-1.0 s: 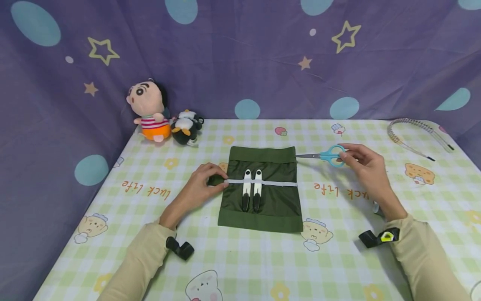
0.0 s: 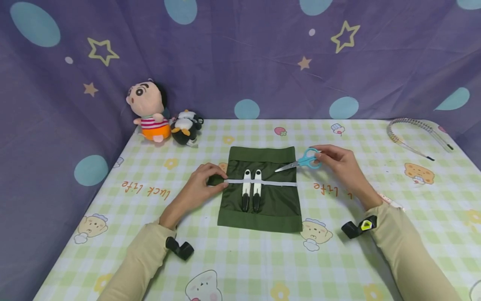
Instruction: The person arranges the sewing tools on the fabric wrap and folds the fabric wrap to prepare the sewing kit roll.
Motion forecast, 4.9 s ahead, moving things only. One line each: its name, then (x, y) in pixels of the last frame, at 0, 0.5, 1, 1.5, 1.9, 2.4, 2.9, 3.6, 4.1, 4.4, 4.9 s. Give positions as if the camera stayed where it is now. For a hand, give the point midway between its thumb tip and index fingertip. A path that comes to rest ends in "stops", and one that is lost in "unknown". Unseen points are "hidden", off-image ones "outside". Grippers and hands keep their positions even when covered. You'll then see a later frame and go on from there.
blue-handled scissors: (301, 162) (293, 163) (289, 163) (287, 163) (288, 164) (283, 167) (279, 169) (276, 173) (275, 177) stops
right hand: (309, 151) (299, 147) (293, 146) (291, 146) (291, 146) (282, 149) (277, 151) (272, 154) (268, 158) (267, 161) (267, 162)

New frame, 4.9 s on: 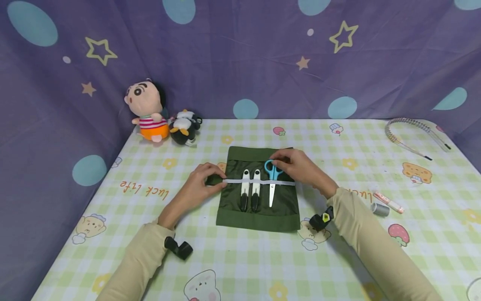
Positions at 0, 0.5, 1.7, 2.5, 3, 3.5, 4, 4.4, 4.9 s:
right hand: (265, 162) (265, 164) (273, 162) (322, 163) (355, 171) (381, 184) (393, 198) (392, 206) (393, 208)

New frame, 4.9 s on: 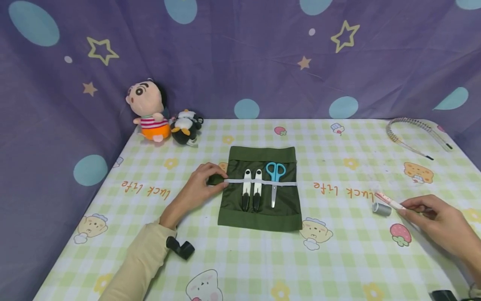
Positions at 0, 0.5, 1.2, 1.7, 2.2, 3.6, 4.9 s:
small pink and white tube: (389, 201) (390, 199) (387, 192) (382, 185) (363, 173) (277, 156) (242, 168)
right hand: (395, 207) (397, 204) (395, 193) (391, 185) (371, 174) (278, 153) (242, 163)

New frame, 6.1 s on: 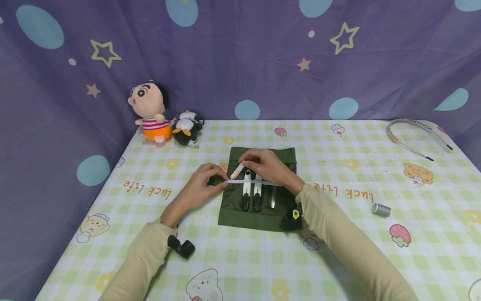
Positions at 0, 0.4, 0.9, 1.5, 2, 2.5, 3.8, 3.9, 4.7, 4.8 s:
small pink and white tube: (238, 171) (235, 170) (235, 169) (232, 170) (232, 170) (232, 171) (231, 178) stops
right hand: (236, 163) (232, 161) (231, 161) (225, 161) (224, 161) (226, 162) (225, 168) (224, 168) (240, 165) (246, 164)

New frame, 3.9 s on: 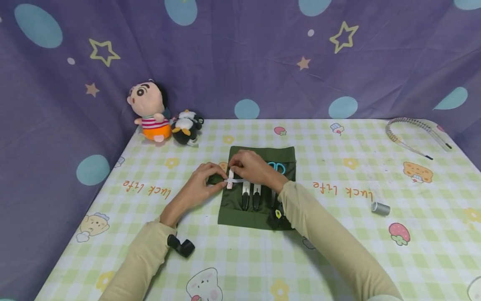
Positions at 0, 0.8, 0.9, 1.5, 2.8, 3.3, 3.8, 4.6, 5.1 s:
gray thread spool: (381, 208) (381, 208) (381, 208) hidden (382, 207) (378, 206) (364, 197) (327, 182) (305, 174)
left hand: (222, 182) (222, 182) (222, 182) (223, 181) (259, 182) (272, 184) (278, 185) stops
right hand: (224, 168) (239, 164) (245, 163) (297, 161) (381, 204) (376, 206) (362, 197) (323, 181) (303, 174)

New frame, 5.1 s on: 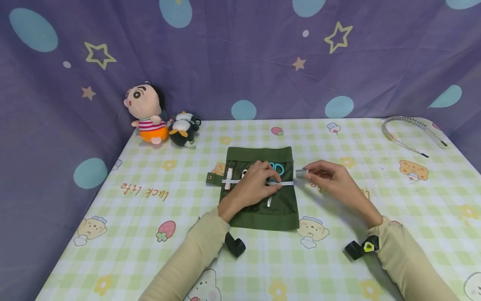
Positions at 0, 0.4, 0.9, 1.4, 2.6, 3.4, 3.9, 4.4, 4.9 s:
gray thread spool: (302, 174) (292, 173) (289, 174) stops
right hand: (300, 173) (289, 171) (284, 171) stops

